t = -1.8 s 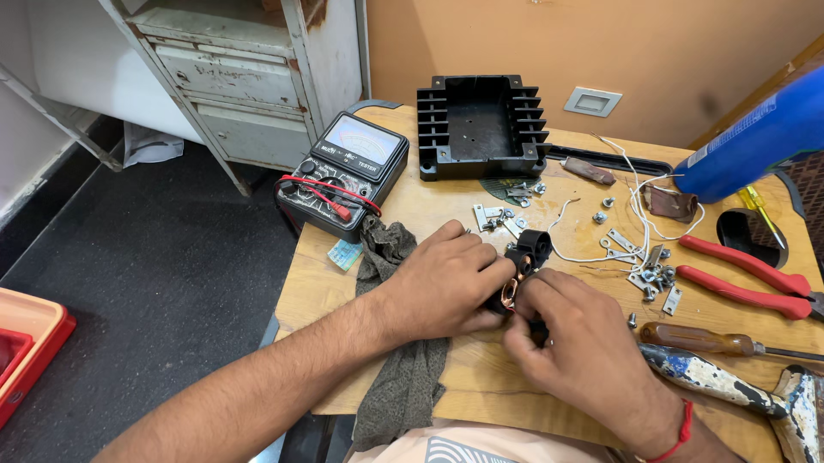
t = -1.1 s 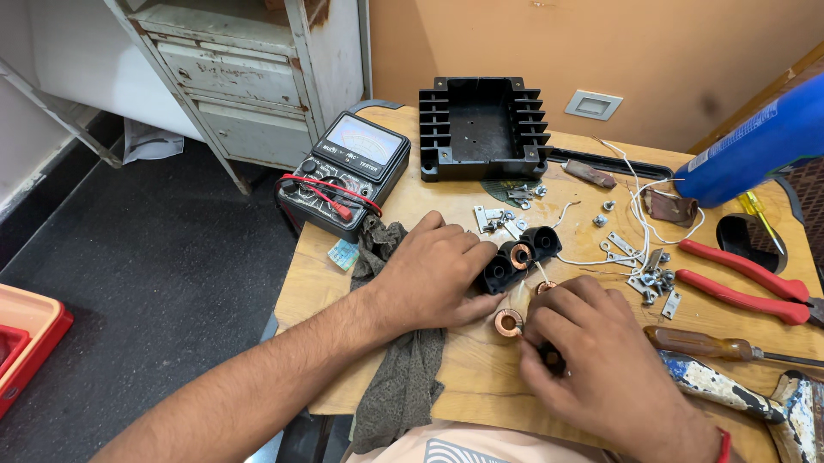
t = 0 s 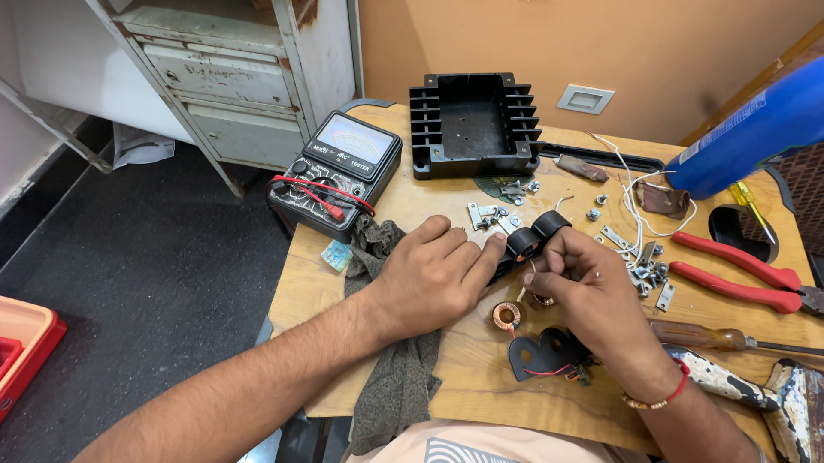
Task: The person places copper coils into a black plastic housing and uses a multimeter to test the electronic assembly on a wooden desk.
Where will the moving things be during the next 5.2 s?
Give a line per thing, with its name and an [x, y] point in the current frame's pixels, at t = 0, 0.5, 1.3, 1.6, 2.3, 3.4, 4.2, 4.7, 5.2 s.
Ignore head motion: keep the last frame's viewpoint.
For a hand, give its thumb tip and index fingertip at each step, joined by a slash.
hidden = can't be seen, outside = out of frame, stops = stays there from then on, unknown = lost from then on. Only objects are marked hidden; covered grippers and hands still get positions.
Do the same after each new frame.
black three-cup plastic housing: [527, 243] [527, 245] [497, 218] [490, 217] [436, 211] [429, 218] stops
copper ring coil: [528, 251] [527, 253] [506, 269] [507, 276] [507, 276] [528, 277] [526, 277] hidden hidden
copper ring coil: [542, 300] [537, 303] [529, 307] [532, 307] [556, 311] [561, 324] stops
left hand: [481, 269]/[497, 237] [480, 267]/[495, 235] [469, 255]/[464, 214] [478, 261]/[456, 228] [433, 246]/[405, 219] [534, 287]/[535, 270] [524, 288]/[526, 277] [524, 286]/[537, 275] [545, 312]/[541, 299]
right hand: [533, 277]/[560, 273] [535, 280]/[562, 281] [526, 287]/[558, 288] [528, 290]/[559, 286] [553, 293]/[573, 289] [557, 309]/[559, 313] [561, 297]/[559, 289] [584, 299]/[581, 290] [567, 308]/[569, 307]

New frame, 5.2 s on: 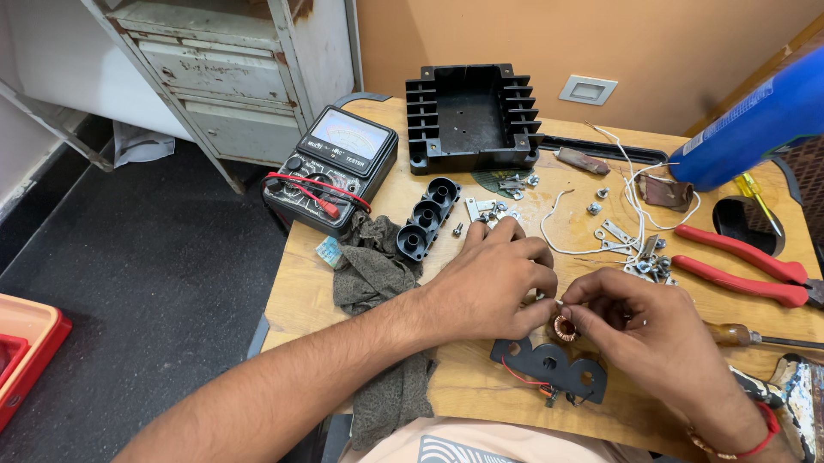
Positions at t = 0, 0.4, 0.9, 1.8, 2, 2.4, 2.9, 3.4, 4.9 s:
copper ring coil: hidden hidden hidden [503, 325] [505, 316] [491, 315] [471, 314] stops
copper ring coil: [565, 327] [570, 325] [564, 324] [582, 297] [576, 296] [565, 305] stops
black three-hole cover plate: [550, 365] [550, 365] [550, 365] [550, 365] [550, 365] [552, 353] [523, 374] stops
dark grey cloth rag: [381, 296] [381, 296] [381, 296] [381, 296] [381, 296] [381, 296] [381, 296] [381, 296] [352, 344]
red test probe: hidden hidden hidden hidden hidden hidden hidden [253, 263] [435, 295]
left hand: [545, 315]/[541, 301] [544, 312]/[543, 298] [548, 303]/[516, 253] [507, 280]/[526, 261] [516, 271]/[528, 253] [517, 379]/[507, 333] [332, 233]/[302, 139] [266, 209]/[261, 186] [331, 331]/[326, 317]
right hand: [567, 310]/[570, 308] [571, 308]/[575, 304] [571, 318]/[587, 307] [576, 313]/[582, 275] [589, 305]/[598, 271] [579, 403]/[566, 337] [576, 390]/[585, 335] [590, 365]/[597, 329] [487, 118]/[451, 161]

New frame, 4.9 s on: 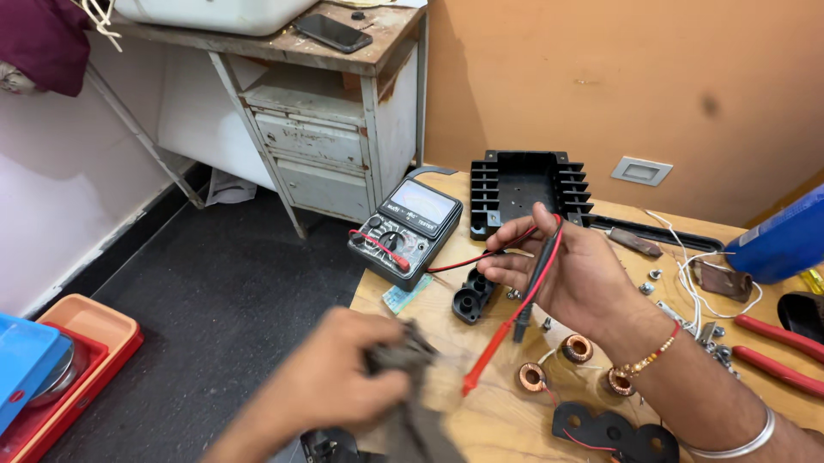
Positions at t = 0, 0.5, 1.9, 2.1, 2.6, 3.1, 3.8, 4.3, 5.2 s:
black analog multimeter: [406, 231] [406, 231] [317, 82] [335, 118] [358, 102] [376, 144] [414, 230] [415, 237] [415, 237]
dark grey cloth rag: [409, 392] [339, 107] [545, 185] stops
red test probe: [487, 356] [471, 408] [548, 404] [571, 388] [520, 419] [713, 403] [818, 415] [819, 377] [819, 339]
black test probe: [534, 286] [490, 316] [604, 347] [635, 358] hidden hidden hidden hidden [530, 237]
left hand: [394, 376]/[388, 363] [345, 72]/[333, 66] [302, 40]/[290, 71] [316, 72]/[279, 112] [332, 64]/[301, 124] [389, 125]/[349, 110] [446, 205]/[402, 166] [730, 462]/[706, 318] [485, 272]/[501, 310]
right hand: [545, 204]/[510, 236] [513, 235]/[498, 255] [600, 226]/[549, 255] [628, 213]/[570, 240] [604, 316]/[558, 337] [712, 291]/[672, 275] [663, 380]/[654, 343] [696, 386]/[701, 346] [806, 349]/[789, 320]

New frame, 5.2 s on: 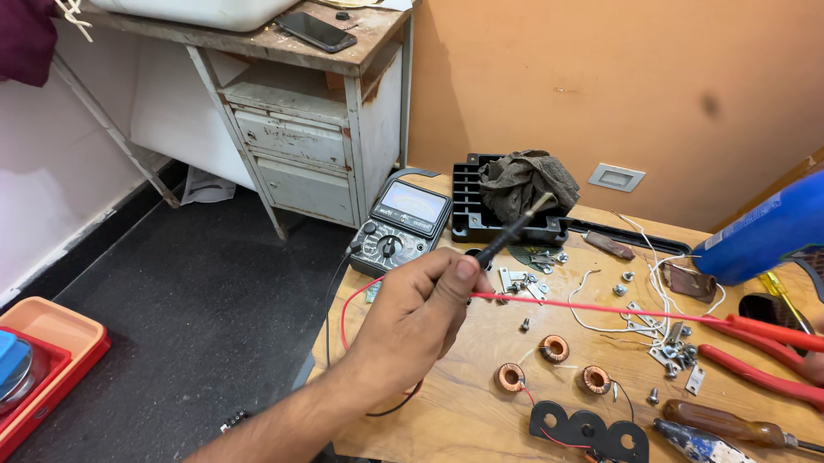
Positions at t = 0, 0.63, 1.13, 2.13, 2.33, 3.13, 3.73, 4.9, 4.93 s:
black analog multimeter: [400, 228] [400, 228] [400, 228] [400, 228] [400, 228] [400, 228] [400, 228] [391, 305] [392, 308]
red test probe: [776, 333] [602, 328] [622, 412] [657, 379] [652, 382] [610, 394] [634, 412] [629, 413] [626, 412]
black test probe: [512, 231] [526, 305] [552, 357] [536, 313] [539, 311] [573, 383] [581, 393] stops
left hand: [468, 265]/[483, 303] [502, 322]/[497, 307] [527, 391]/[514, 370] [481, 330]/[491, 313] [488, 332]/[494, 315] [532, 433]/[511, 412] [477, 333]/[455, 298] [412, 339]/[362, 248] [411, 343]/[362, 252]
right hand: [765, 342]/[751, 316] [608, 337]/[578, 326] [621, 355]/[589, 350] [657, 328]/[628, 328] [654, 329]/[627, 329] [645, 351]/[598, 381] [655, 363]/[627, 396] [651, 363]/[626, 401] [648, 364]/[625, 402]

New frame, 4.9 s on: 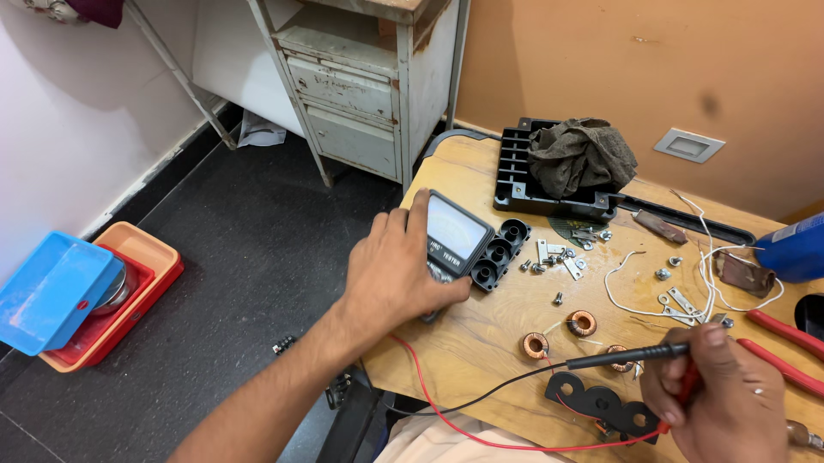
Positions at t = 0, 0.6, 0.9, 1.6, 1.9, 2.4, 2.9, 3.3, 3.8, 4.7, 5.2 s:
black three-hole cover plate: [601, 405] [601, 405] [601, 405] [601, 405] [639, 432] [622, 421] [595, 392] [591, 399] stops
black analog multimeter: [443, 251] [423, 264] stops
red test probe: [685, 383] [659, 387] [677, 422] [780, 452] outside outside [739, 441] [710, 406] [696, 396] [726, 392] [613, 314]
black test probe: [628, 356] [608, 354] [592, 322] [566, 351] [616, 416] [589, 394] [561, 354] [612, 338] [626, 339] [557, 295] [561, 312]
left hand: [459, 288]/[414, 192] [627, 395]/[607, 367] [598, 337]/[585, 334] [570, 375]/[566, 336] [592, 459]/[594, 405] [567, 425]/[567, 386] [544, 397]/[549, 334] [587, 348]/[589, 340] [598, 359]/[597, 347] [557, 314]/[551, 301] [551, 326]/[543, 318]
right hand: [722, 337]/[684, 372] [675, 333]/[640, 371] [732, 342]/[677, 393] [822, 410]/[769, 380] outside [811, 437]/[746, 415] [691, 407]/[696, 396] [645, 378]/[651, 360] [625, 369]/[670, 352] [652, 353]/[696, 343] [578, 324]/[599, 292]

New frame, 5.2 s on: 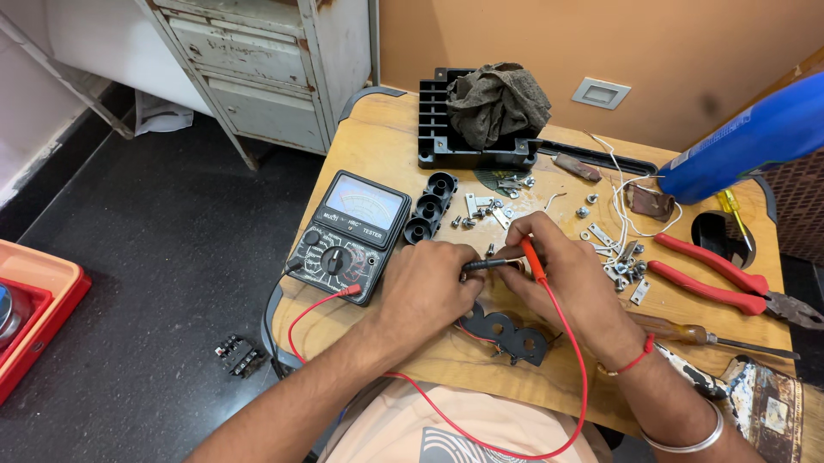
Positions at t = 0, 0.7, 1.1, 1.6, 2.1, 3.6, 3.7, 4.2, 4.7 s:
red test probe: [532, 257] [546, 266] [643, 293] [586, 344] [576, 334] stops
black test probe: [487, 264] [482, 261] [452, 250] [464, 290] [464, 285] [464, 283] [463, 282] [426, 312] [459, 356]
left hand: [479, 278]/[472, 272] [471, 278]/[464, 270] [452, 256]/[444, 245] [461, 309]/[458, 290] [460, 306]/[456, 284] [463, 304]/[460, 283] [461, 304]/[458, 286] [423, 330]/[420, 311] [441, 370]/[444, 359]
right hand: [502, 272]/[517, 239] [503, 266]/[520, 242] [626, 278]/[629, 257] [574, 338]/[589, 329] [564, 330]/[580, 323] stops

